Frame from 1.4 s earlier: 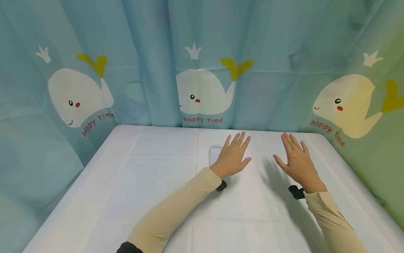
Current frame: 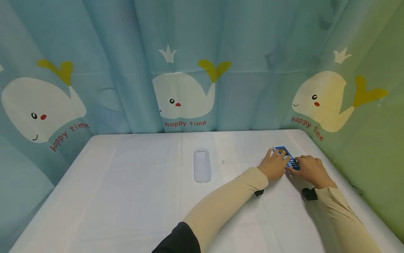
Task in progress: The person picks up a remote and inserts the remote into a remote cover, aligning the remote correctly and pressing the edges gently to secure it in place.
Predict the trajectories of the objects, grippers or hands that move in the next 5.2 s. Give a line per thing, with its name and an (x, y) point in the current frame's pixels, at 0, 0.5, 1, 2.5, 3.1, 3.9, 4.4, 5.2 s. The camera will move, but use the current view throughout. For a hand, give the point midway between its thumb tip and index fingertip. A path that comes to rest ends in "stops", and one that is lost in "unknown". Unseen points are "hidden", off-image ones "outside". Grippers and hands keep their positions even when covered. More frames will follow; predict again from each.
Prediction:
blue and white remote control: (287, 159) (283, 163) (278, 166) (228, 159) (208, 159) (202, 155) (206, 155) (207, 149)
left hand: (289, 165) (280, 164) (272, 161) (221, 160) (199, 161) (192, 155) (196, 156) (199, 155)
right hand: (292, 166) (288, 168) (286, 168) (237, 161) (217, 160) (214, 155) (221, 149) (215, 143)

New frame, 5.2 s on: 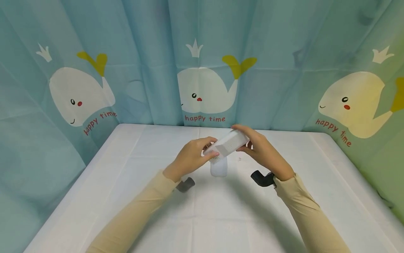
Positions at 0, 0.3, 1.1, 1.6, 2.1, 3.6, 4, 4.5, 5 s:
right hand: (235, 139) (235, 132) (228, 129) (224, 137) (227, 135) (231, 133) (228, 134) stops

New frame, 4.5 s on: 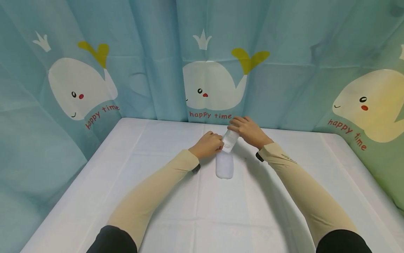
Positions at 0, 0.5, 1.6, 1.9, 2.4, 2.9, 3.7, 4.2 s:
blue and white remote control: (231, 138) (231, 138) (234, 139) (234, 139) (232, 138) (235, 142) (234, 148) (233, 147)
translucent silicone remote cover: (225, 162) (225, 162) (224, 160) (224, 160) (225, 161) (223, 162) (218, 152) (215, 149)
left hand: (220, 150) (219, 143) (221, 140) (220, 140) (224, 140) (226, 142) (219, 152) (219, 149)
right hand: (233, 131) (234, 132) (238, 135) (238, 135) (234, 133) (238, 138) (239, 149) (238, 149)

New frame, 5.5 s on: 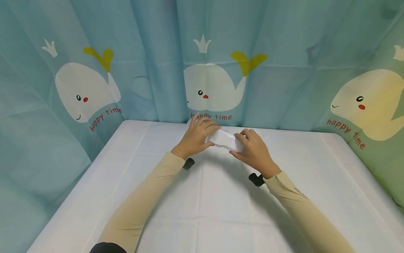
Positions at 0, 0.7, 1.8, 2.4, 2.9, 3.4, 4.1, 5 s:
blue and white remote control: (227, 140) (230, 133) (226, 138) (230, 126) (225, 125) (224, 126) (222, 134) (223, 125)
translucent silicone remote cover: (211, 134) (210, 111) (200, 125) (215, 107) (211, 103) (210, 111) (203, 113) (210, 114)
left hand: (217, 136) (215, 132) (224, 125) (218, 133) (216, 131) (215, 129) (223, 120) (217, 135)
right hand: (233, 145) (234, 142) (230, 141) (232, 133) (228, 133) (231, 134) (227, 138) (232, 134)

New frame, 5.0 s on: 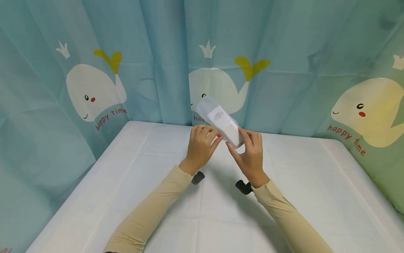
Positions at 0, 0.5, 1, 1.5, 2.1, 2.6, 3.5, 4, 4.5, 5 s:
blue and white remote control: (226, 127) (229, 132) (229, 138) (226, 138) (229, 130) (226, 134) (222, 150) (222, 134) (221, 130) (219, 134)
translucent silicone remote cover: (213, 116) (209, 119) (216, 132) (215, 133) (219, 119) (216, 125) (206, 145) (212, 126) (212, 120) (212, 130)
left hand: (220, 136) (218, 123) (220, 123) (217, 130) (224, 135) (225, 142) (225, 144) (215, 141) (211, 134) (212, 143)
right hand: (234, 136) (235, 136) (239, 131) (233, 139) (235, 139) (232, 141) (224, 151) (229, 141) (227, 139) (228, 144)

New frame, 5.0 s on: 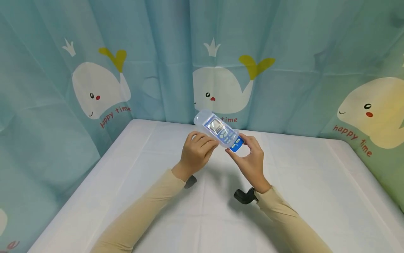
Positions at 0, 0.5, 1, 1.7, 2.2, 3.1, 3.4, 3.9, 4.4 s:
blue and white remote control: (223, 133) (222, 147) (219, 153) (216, 153) (216, 147) (225, 135) (225, 137) (224, 138) (221, 142)
translucent silicone remote cover: (216, 129) (214, 146) (211, 154) (209, 152) (211, 145) (218, 130) (218, 132) (219, 135) (217, 140)
left hand: (216, 142) (225, 141) (224, 145) (226, 142) (225, 137) (219, 143) (220, 145) (222, 152) (225, 134)
right hand: (232, 143) (234, 151) (234, 153) (230, 155) (227, 152) (235, 150) stops

